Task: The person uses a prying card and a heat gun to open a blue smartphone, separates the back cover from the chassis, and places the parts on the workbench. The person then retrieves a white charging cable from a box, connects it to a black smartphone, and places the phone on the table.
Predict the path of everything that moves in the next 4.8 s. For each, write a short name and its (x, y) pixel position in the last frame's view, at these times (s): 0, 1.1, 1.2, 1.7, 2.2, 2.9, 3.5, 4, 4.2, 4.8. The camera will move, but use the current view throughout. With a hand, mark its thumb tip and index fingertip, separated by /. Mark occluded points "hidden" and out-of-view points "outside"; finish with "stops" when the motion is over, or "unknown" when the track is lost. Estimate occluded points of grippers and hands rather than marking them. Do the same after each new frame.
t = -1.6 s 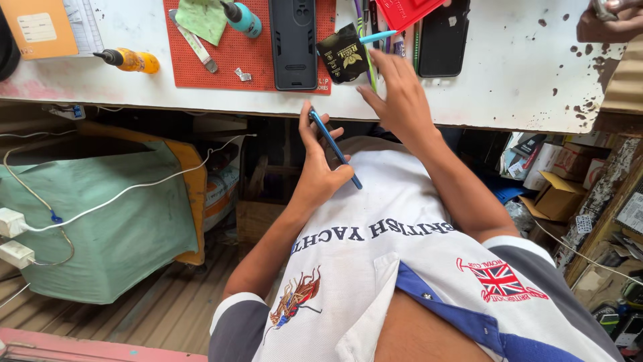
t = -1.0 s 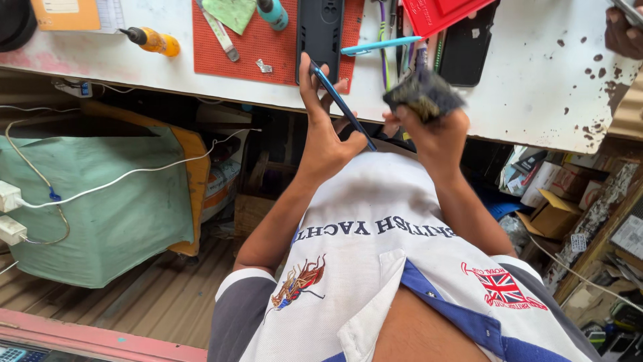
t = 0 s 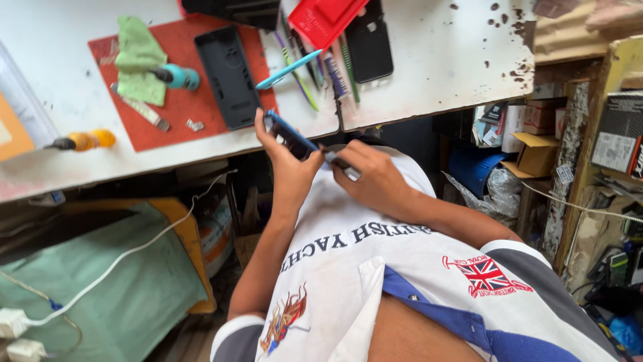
blue smartphone: (293, 139) (291, 148) (293, 149) (306, 146) (323, 144) (335, 146) (332, 142) (334, 152) stops
black card with gold print: (340, 164) (329, 159) (330, 156) (342, 149) (351, 132) (366, 107) (383, 99) (392, 115) (388, 117) (387, 111)
left hand: (320, 148)/(256, 107) (315, 167)/(266, 120) (317, 164)/(265, 114) (338, 162)/(281, 112) (346, 166)/(300, 104) (350, 157)/(318, 100) (355, 160)/(298, 106) (339, 176)/(311, 115) (339, 184)/(321, 121) (351, 171)/(316, 116)
right hand: (334, 168)/(330, 157) (320, 166)/(317, 155) (320, 163)/(320, 154) (326, 154)/(332, 151) (334, 139)/(343, 139) (342, 121)/(346, 109) (354, 123)/(358, 111) (367, 139)/(368, 126) (363, 141)/(366, 126) (362, 141)/(364, 128)

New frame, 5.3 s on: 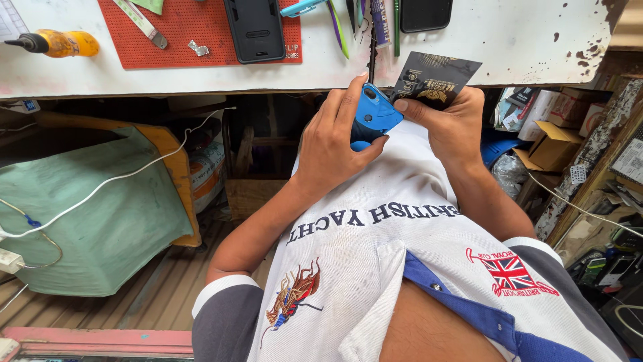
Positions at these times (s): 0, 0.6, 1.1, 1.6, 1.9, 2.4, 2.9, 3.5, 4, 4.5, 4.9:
blue smartphone: (368, 121) (376, 124) (377, 129) (379, 132) (382, 137) (384, 139) (364, 142) (346, 143) (353, 141) (352, 142) (351, 136)
black card with gold print: (435, 80) (433, 78) (431, 70) (425, 65) (413, 63) (406, 68) (444, 89) (419, 135) (412, 127) (409, 117) (414, 117)
left hand: (384, 137)/(361, 73) (387, 143)/(375, 78) (385, 148)/(380, 85) (386, 153)/(383, 87) (386, 156)/(384, 93) (389, 160)/(385, 101) (331, 130)/(336, 121) (317, 85)/(322, 108) (340, 79)/(336, 102) (336, 78)/(334, 101) (341, 85)/(335, 85)
right hand: (399, 105)/(406, 91) (397, 101)/(404, 88) (398, 98)/(403, 85) (401, 97)/(402, 83) (403, 100)/(400, 82) (401, 101)/(396, 85) (421, 121)/(425, 107) (388, 150)/(394, 138) (380, 141)/(386, 127) (378, 134)/(382, 124) (382, 134)/(387, 123)

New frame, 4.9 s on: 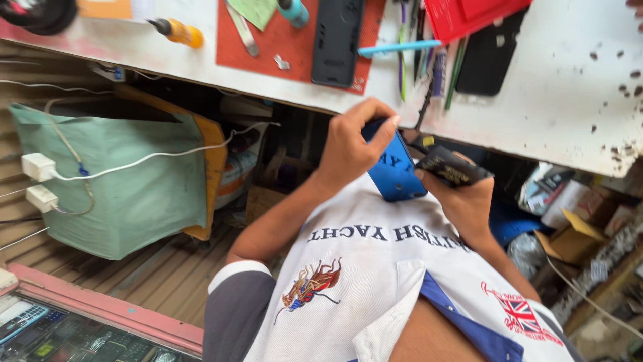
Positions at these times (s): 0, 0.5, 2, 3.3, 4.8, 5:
blue smartphone: (393, 165) (399, 165) (402, 175) (404, 172) (402, 168) (403, 164)
black card with gold print: (451, 165) (452, 165) (450, 153) (451, 150) (460, 152) (465, 156)
left hand: (396, 118)/(390, 118) (405, 127)/(400, 110) (410, 129)/(401, 122) (410, 123)/(403, 119) (401, 121)/(402, 123) (398, 123)/(407, 124)
right hand: (418, 173)/(425, 165) (419, 170)/(423, 161) (418, 160)/(421, 151) (417, 156)/(419, 150) (419, 159)/(425, 147) (422, 162)/(430, 151)

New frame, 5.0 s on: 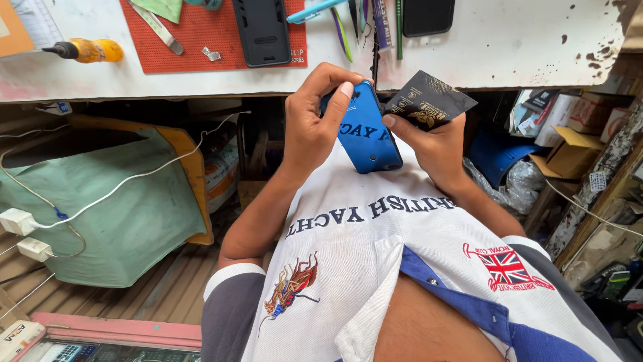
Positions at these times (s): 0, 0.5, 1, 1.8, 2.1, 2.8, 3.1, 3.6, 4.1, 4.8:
blue smartphone: (364, 129) (366, 131) (366, 135) (365, 133) (367, 134) (368, 140) (368, 138) (370, 137) (370, 138) (279, 152)
black card with gold print: (429, 102) (427, 111) (427, 113) (427, 118) (429, 117) (427, 115) (430, 111) (431, 105) (430, 95) (277, 91)
left hand: (347, 86)/(357, 85) (357, 80)/(356, 84) (357, 83)/(365, 94) (351, 83)/(358, 91) (355, 85)/(360, 93) (361, 89)/(362, 101) (364, 88)/(367, 95) (367, 87)/(371, 95) (365, 87)/(364, 105) (234, 117)/(255, 116)
right hand: (387, 120)/(392, 106) (386, 123)/(393, 115) (389, 118)/(396, 111) (388, 127)/(393, 118) (388, 122)/(395, 114) (387, 127)/(393, 115) (390, 127)/(394, 113) (390, 123)/(397, 107) (389, 119)/(397, 101) outside

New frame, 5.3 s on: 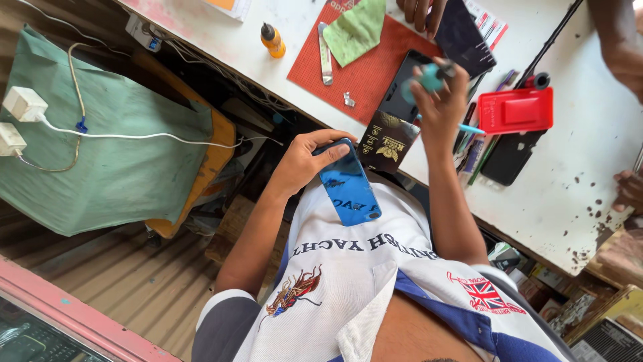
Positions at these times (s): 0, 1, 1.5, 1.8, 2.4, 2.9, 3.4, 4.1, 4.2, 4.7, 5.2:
blue smartphone: (347, 183) (321, 83) (326, 75) (340, 81) (352, 67) (343, 65) (335, 67) (294, 98) (290, 101) (269, 105) (266, 111)
black card with gold print: (387, 142) (371, 40) (375, 21) (391, 29) (402, 12) (392, 7) (383, 5) (341, 56) (338, 57) (330, 75) (323, 77)
teal squeeze bottle with needle tip: (426, 80) (405, 129) (394, 118) (402, 102) (408, 77) (396, 72) (412, 54) (370, 38) (357, 33) stops
left hand: (346, 149)/(353, 140) (327, 45)/(339, 30) (323, 25)/(338, 13) (337, 33)/(353, 21) (348, 21)/(363, 8) (337, 19)/(351, 6) (329, 19)/(344, 9) (296, 48)/(311, 49) (291, 50)/(305, 53) (274, 53)/(289, 62) (269, 55)/(268, 68)
right hand: (412, 83)/(438, 63) (402, 138)/(425, 138) (383, 130)/(420, 124) (388, 119)/(423, 106) (393, 107)/(428, 89) (389, 103)/(420, 87) (407, 94)/(441, 83) (372, 69)/(392, 45) (378, 72)/(402, 43) (308, 94)/(310, 83) (294, 91)/(297, 87)

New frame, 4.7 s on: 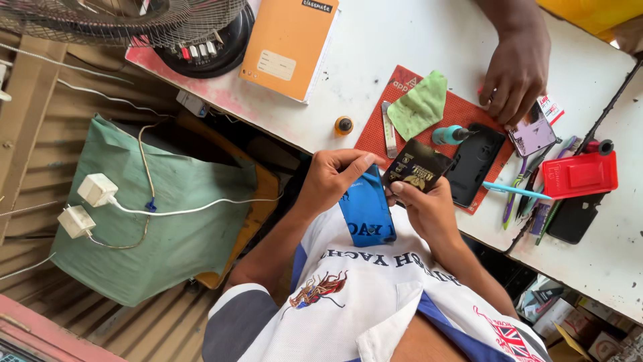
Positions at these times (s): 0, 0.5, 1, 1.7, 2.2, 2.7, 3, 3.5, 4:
blue smartphone: (366, 204) (362, 209) (367, 214) (372, 210) (370, 208) (363, 212) (366, 212) (371, 213) (369, 217)
black card with gold print: (416, 167) (413, 173) (425, 169) (414, 142) (428, 151) (412, 175) (417, 176) (420, 169) (410, 184)
left hand: (371, 158)/(381, 161) (365, 159)/(360, 167) (377, 166)/(368, 172) (384, 142)/(392, 160) (389, 154)/(384, 165) (374, 164)/(375, 169) (357, 160)/(373, 170) (363, 161)/(376, 175) (354, 160)/(370, 178)
right hand: (395, 185)/(394, 172) (384, 185)/(386, 180) (391, 181)/(400, 173) (397, 167)/(396, 156) (400, 168)/(402, 155) (387, 190)/(389, 181) (388, 190)/(392, 184) (386, 180)/(391, 175) (380, 194)/(384, 189)

